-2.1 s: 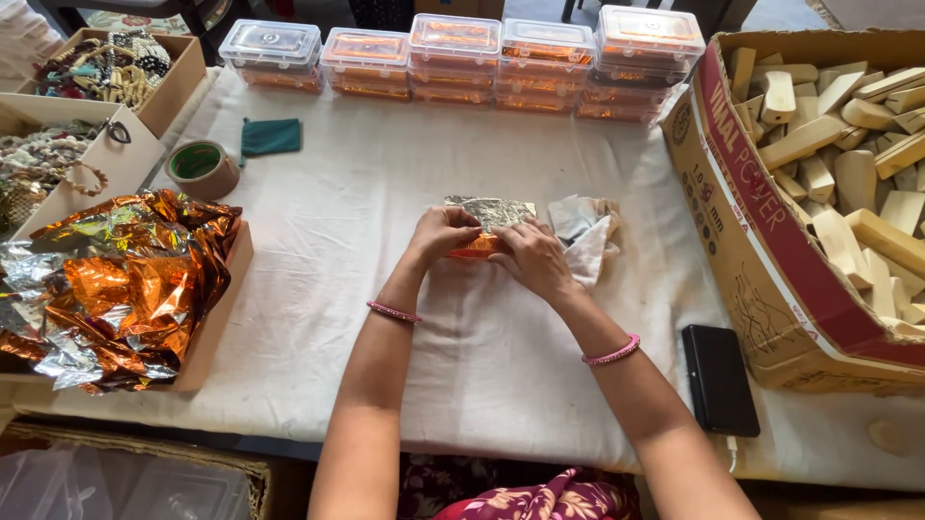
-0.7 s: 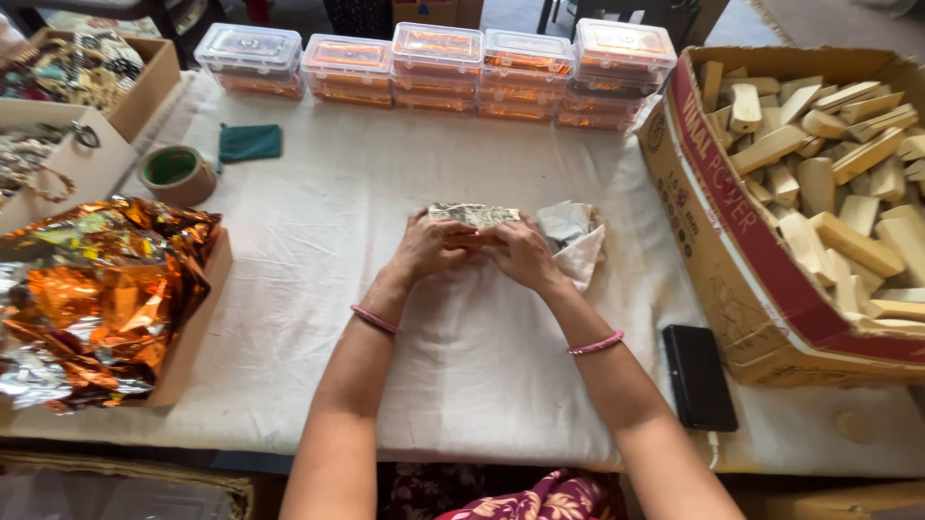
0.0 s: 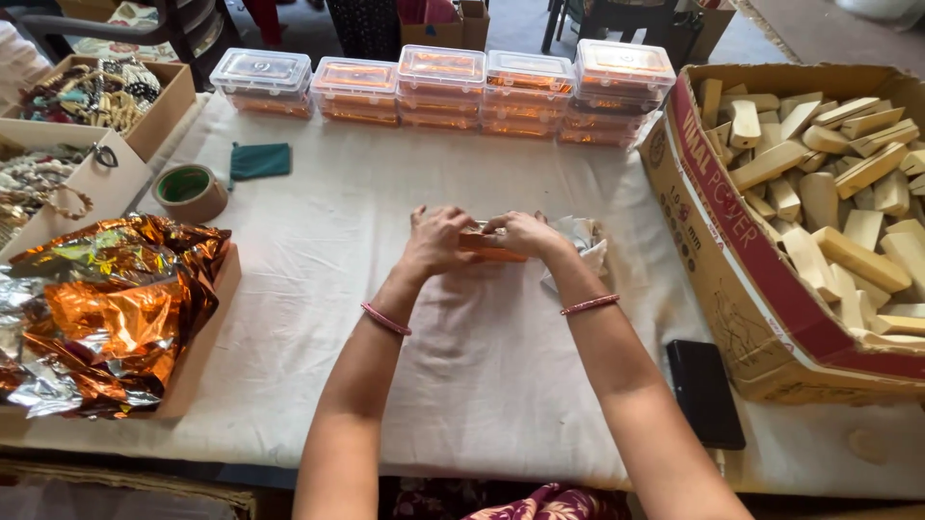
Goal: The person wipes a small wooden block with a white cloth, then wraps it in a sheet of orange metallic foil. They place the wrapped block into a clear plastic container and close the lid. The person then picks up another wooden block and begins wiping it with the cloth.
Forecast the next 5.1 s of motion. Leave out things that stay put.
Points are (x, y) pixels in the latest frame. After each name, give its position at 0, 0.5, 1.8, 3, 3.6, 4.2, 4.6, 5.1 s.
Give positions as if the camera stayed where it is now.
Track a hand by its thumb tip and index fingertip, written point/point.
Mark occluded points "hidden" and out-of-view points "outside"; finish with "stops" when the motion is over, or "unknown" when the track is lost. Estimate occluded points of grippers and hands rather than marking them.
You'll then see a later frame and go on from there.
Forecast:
left hand: (476, 261)/(474, 227) (481, 258)/(474, 231) (468, 237)/(448, 201) (464, 249)/(474, 231) (475, 253)/(476, 240) stops
right hand: (487, 243)/(486, 236) (488, 221)/(493, 212) (499, 247)/(492, 235) (503, 253)/(485, 240) (499, 249)/(491, 241) (494, 251)/(498, 218) (505, 248)/(491, 227) (483, 260)/(482, 242)

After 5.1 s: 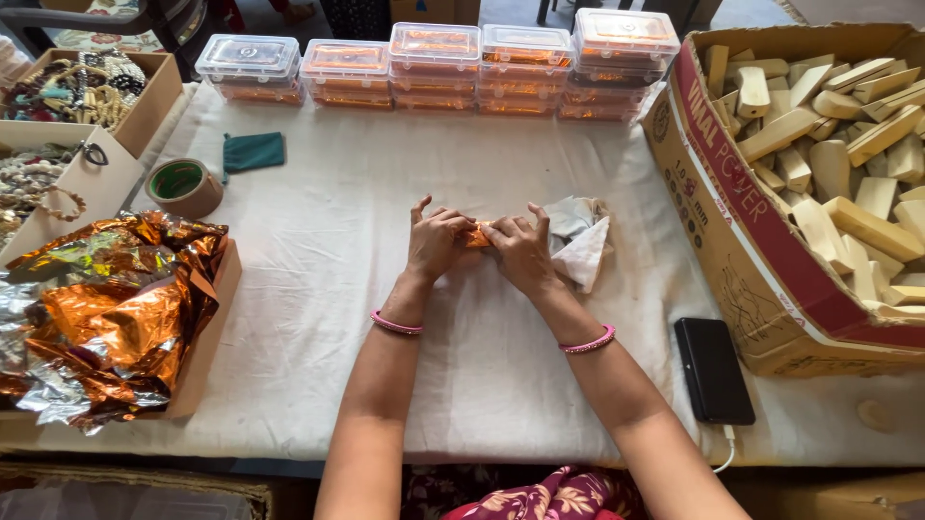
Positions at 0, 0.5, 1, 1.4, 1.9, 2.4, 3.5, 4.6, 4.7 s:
orange foil-wrapped block: (477, 235) (483, 231) (489, 234) (490, 235) (485, 230) (483, 231) (481, 232) (496, 229) (480, 218)
left hand: (473, 234)/(472, 228) (475, 232)/(474, 225) (488, 246)/(485, 212) (481, 238)/(479, 226) (476, 230)/(475, 221) (474, 223)/(472, 222) (471, 233)/(468, 216) (476, 233)/(471, 219) (451, 254)/(444, 234)
right hand: (484, 245)/(482, 227) (488, 238)/(483, 223) (504, 232)/(496, 223) (502, 234)/(496, 230) (495, 232)/(491, 222) (495, 229)/(489, 223) (489, 241)/(481, 219) stops

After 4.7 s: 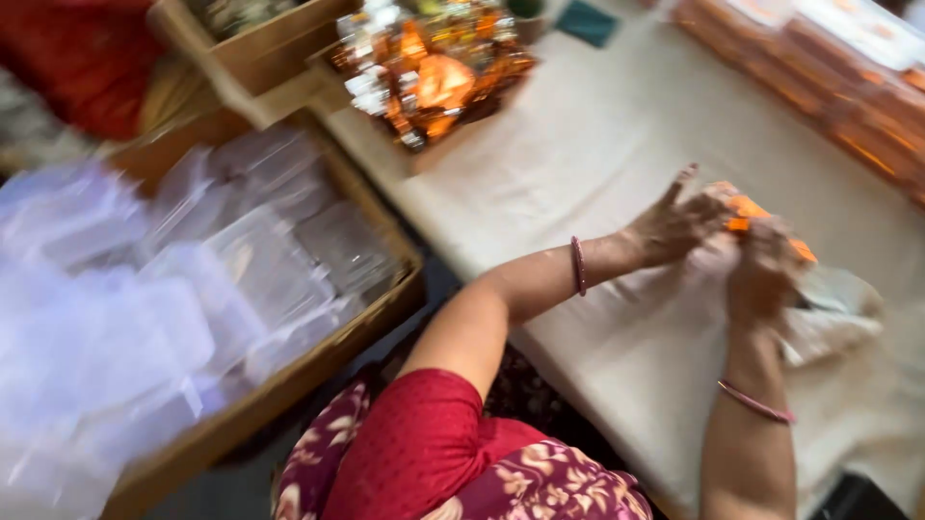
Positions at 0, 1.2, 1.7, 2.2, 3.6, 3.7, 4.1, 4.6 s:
orange foil-wrapped block: (754, 221) (722, 231) (835, 255) (845, 264) (864, 254) (782, 270) (816, 241) (836, 220)
clear plastic container: hidden (241, 152) (670, 302) (716, 273) (780, 256) (785, 254) (777, 250) (786, 270)
left hand: (694, 232)/(705, 210) (306, 142)/(301, 82) (739, 328)/(758, 332) (642, 308)/(725, 227) (738, 271)/(769, 176) (745, 256)/(760, 168) (735, 273)/(770, 175) (715, 287)/(762, 195)
right hand: (739, 244)/(743, 223) (723, 240)/(727, 222) (836, 266)/(842, 255) (843, 273)/(855, 267) (879, 288)/(905, 267) (814, 295)/(826, 272) (827, 267)/(829, 244) (850, 238)/(864, 213)

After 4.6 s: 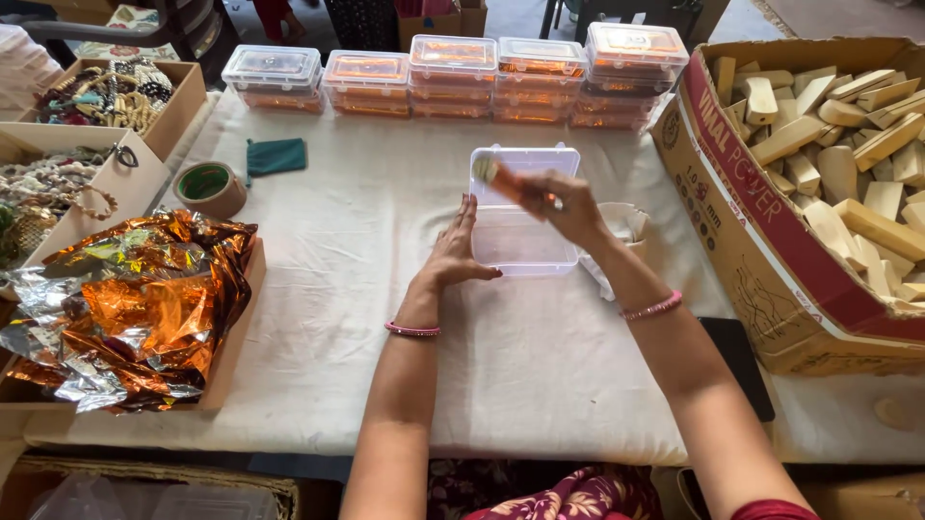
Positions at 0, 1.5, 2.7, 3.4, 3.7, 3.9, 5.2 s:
orange foil-wrapped block: (516, 188) (502, 242) (503, 235) (505, 236) (506, 238) (507, 235) (503, 170)
clear plastic container: (523, 234) (510, 252) (510, 252) (510, 252) (514, 253) (513, 250) (503, 175)
left hand: (496, 277)/(469, 195) (481, 248)/(488, 235) (477, 238)/(484, 229) (481, 247)/(484, 225) (476, 247)/(485, 222) (479, 244)/(485, 225) (344, 232)/(367, 222)
right hand: (533, 193)/(525, 173) (529, 257)/(512, 235) (526, 245)/(522, 228) (526, 254)/(523, 227) (527, 253)/(526, 228) (524, 251)/(526, 232) (515, 137)/(557, 94)

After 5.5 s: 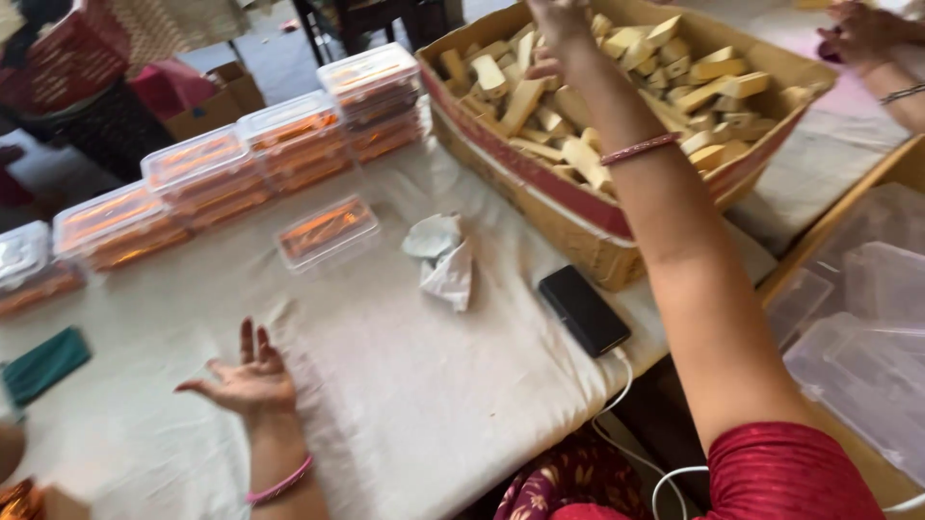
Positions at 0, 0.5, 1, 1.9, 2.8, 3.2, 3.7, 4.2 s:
white cloth: (439, 259) (439, 259) (439, 259) (439, 259) (439, 259) (409, 245) (276, 339) (315, 312)
small wooden block: hidden hidden hidden hidden (345, 345) (343, 329) (329, 323) (313, 316)
left hand: (173, 393)/(207, 361) (180, 377)/(218, 340) (209, 352)/(247, 327) (266, 323)/(270, 313) (308, 308)/(307, 304) (357, 346)/(342, 316) (317, 312)/(314, 306) (259, 325)/(309, 282)
right hand: outside (684, 87)/(709, 38) (677, 77)/(713, 39) (681, 119)/(696, 105) (349, 348)/(334, 316) (397, 275)/(404, 250) (317, 365)/(296, 345) (338, 310)/(320, 290)

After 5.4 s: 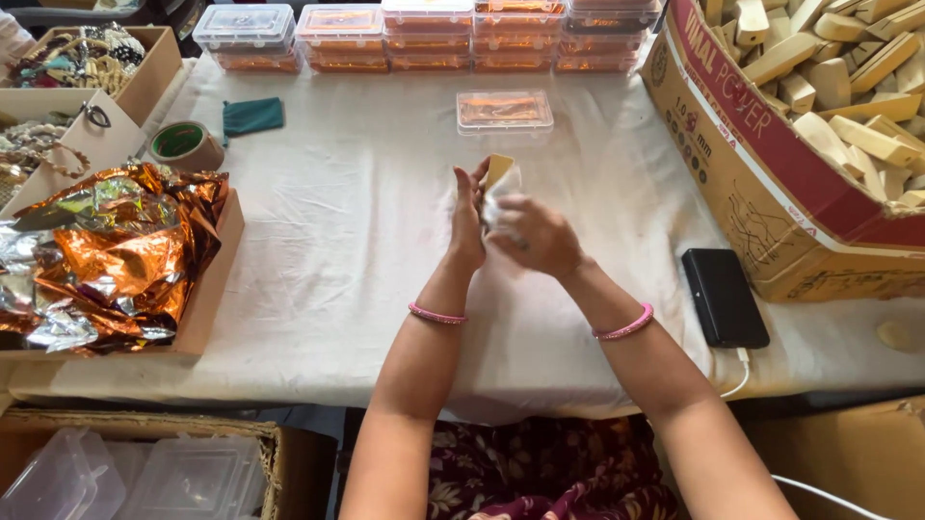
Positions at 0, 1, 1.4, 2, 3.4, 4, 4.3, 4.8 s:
white cloth: (503, 202) (527, 172) (562, 181) (564, 172) (519, 183) (545, 218) (514, 230) (518, 233)
small wooden block: (496, 179) (490, 194) (508, 197) (554, 203) (553, 193) stops
small wooden block: (496, 193) (496, 193) (496, 193) (500, 184) (516, 164) (525, 199) (502, 163) (437, 173)
left hand: (457, 168)/(493, 155) (485, 184)/(487, 170) (502, 181)/(515, 175) (493, 197)/(485, 165) (488, 181)/(507, 175) (503, 178)/(524, 177) (468, 168)/(506, 163) (424, 170)/(429, 156)
right hand: (499, 220)/(508, 214) (515, 216)/(508, 197) (571, 169)/(571, 154) (559, 167)/(568, 152) (500, 217)/(484, 198) (569, 181)/(556, 149) (491, 227)/(486, 192) (496, 257)/(488, 250)

